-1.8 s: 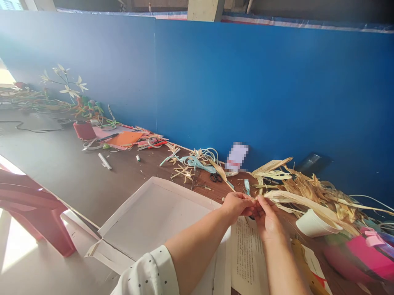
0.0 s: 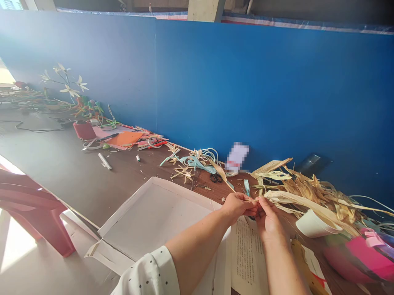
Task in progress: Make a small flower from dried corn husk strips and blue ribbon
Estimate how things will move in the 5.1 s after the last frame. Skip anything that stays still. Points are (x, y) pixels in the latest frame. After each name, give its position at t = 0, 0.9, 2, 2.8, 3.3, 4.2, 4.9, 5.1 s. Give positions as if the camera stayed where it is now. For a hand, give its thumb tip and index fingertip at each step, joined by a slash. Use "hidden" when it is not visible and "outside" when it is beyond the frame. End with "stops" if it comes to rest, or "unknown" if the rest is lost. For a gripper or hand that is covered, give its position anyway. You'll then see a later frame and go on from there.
left hand: (260, 202)/(254, 203) (264, 200)/(255, 203) (261, 202)/(254, 203) (262, 202)/(254, 202) (264, 202)/(255, 203) (267, 206)/(257, 202) (253, 206)/(250, 196) (250, 204)/(252, 195)

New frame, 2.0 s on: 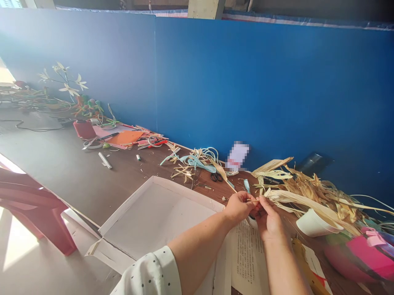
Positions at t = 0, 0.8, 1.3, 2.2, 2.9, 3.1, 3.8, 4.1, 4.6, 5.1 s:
left hand: (261, 201)/(254, 202) (262, 201)/(254, 201) (264, 201)/(255, 202) (268, 205)/(257, 202) (254, 206)/(251, 195) (251, 203)/(253, 194) (252, 199)/(255, 195) (256, 197)/(257, 195) (257, 198)/(256, 197) (249, 193)/(252, 190)

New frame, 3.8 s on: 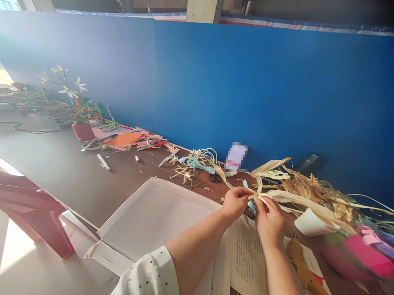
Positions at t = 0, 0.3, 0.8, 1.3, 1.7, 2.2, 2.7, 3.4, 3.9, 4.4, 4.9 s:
small corn husk flower: (255, 195) (255, 195) (254, 194) (255, 194) (262, 195) (276, 195) (278, 196) (274, 194) (270, 195) (262, 193) (262, 195)
left hand: (250, 199)/(254, 195) (254, 198)/(255, 195) (255, 198)/(255, 198) (247, 193)/(251, 190) (250, 194)/(253, 193) (254, 200)/(255, 199) (254, 201)/(255, 200) (256, 200)/(255, 200) (252, 197)/(252, 196) (251, 202)/(262, 188) (252, 202)/(262, 193)
right hand: (258, 198)/(256, 196) (257, 199)/(256, 197) (257, 199)/(256, 195) (257, 197)/(257, 195) (260, 197)/(261, 195) (272, 200)/(277, 197) (275, 203)/(280, 200) (269, 198)/(273, 195) (265, 197)/(268, 196) (261, 199)/(261, 197) (261, 199)/(261, 197)

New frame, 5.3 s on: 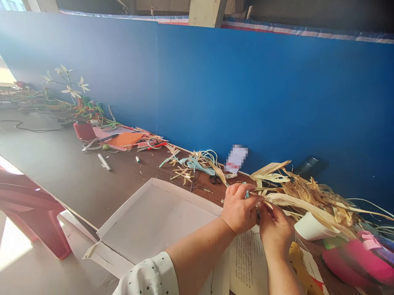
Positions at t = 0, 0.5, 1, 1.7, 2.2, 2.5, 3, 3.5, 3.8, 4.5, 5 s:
left hand: (254, 205)/(266, 197) (250, 203)/(259, 189) (257, 209)/(256, 210) (254, 213)/(254, 209) (259, 212)/(260, 211) (260, 211)/(259, 209) (260, 208)/(259, 208) (265, 207)/(259, 209) (263, 206)/(259, 209) (264, 207)/(257, 210) (264, 206)/(263, 210)
right hand: (262, 202)/(261, 200) (261, 202)/(261, 200) (267, 202)/(269, 200) (265, 201)/(267, 202) (267, 204)/(265, 206) (264, 203)/(265, 205) (261, 202)/(263, 204) stops

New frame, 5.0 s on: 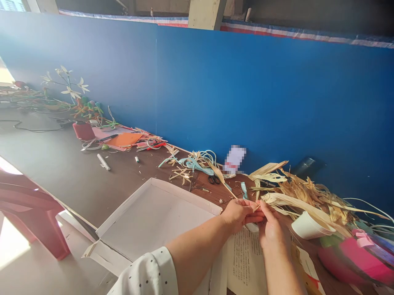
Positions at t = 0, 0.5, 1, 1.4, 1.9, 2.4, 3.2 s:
left hand: (261, 205)/(261, 209) (255, 206)/(251, 201) (250, 206)/(256, 199) (257, 205)/(258, 200) (257, 202)/(257, 199) (252, 198)/(252, 198) (249, 200)/(253, 199)
right hand: (261, 200)/(260, 202) (259, 201)/(261, 201) (260, 202)/(261, 204) (259, 203)/(259, 202) (258, 204)/(258, 202) (275, 202)/(262, 203) (254, 203)/(254, 203)

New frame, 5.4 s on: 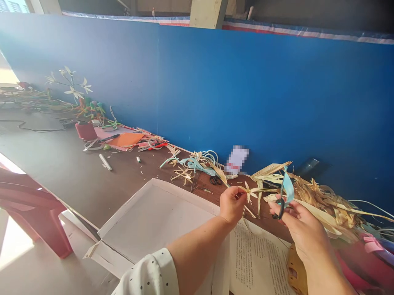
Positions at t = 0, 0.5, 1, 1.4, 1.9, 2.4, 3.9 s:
small corn husk flower: (249, 192) (249, 191) (246, 186) (242, 184) (248, 190) (254, 196) (254, 194)
black-handled scissors with blue ribbon: (281, 202) (272, 217) (275, 220) (273, 194) (256, 200) stops
left hand: (244, 195)/(248, 195) (243, 194)/(247, 193) (240, 191)/(243, 190) (239, 186)/(239, 186) (252, 191)/(246, 192) (258, 200)/(250, 200) (257, 196)/(249, 197)
right hand: (272, 205)/(276, 196) (281, 215)/(266, 219) (282, 224)/(268, 216) (257, 194)/(262, 190) (252, 200)/(259, 192) (251, 198)/(265, 179) (256, 198)/(271, 179)

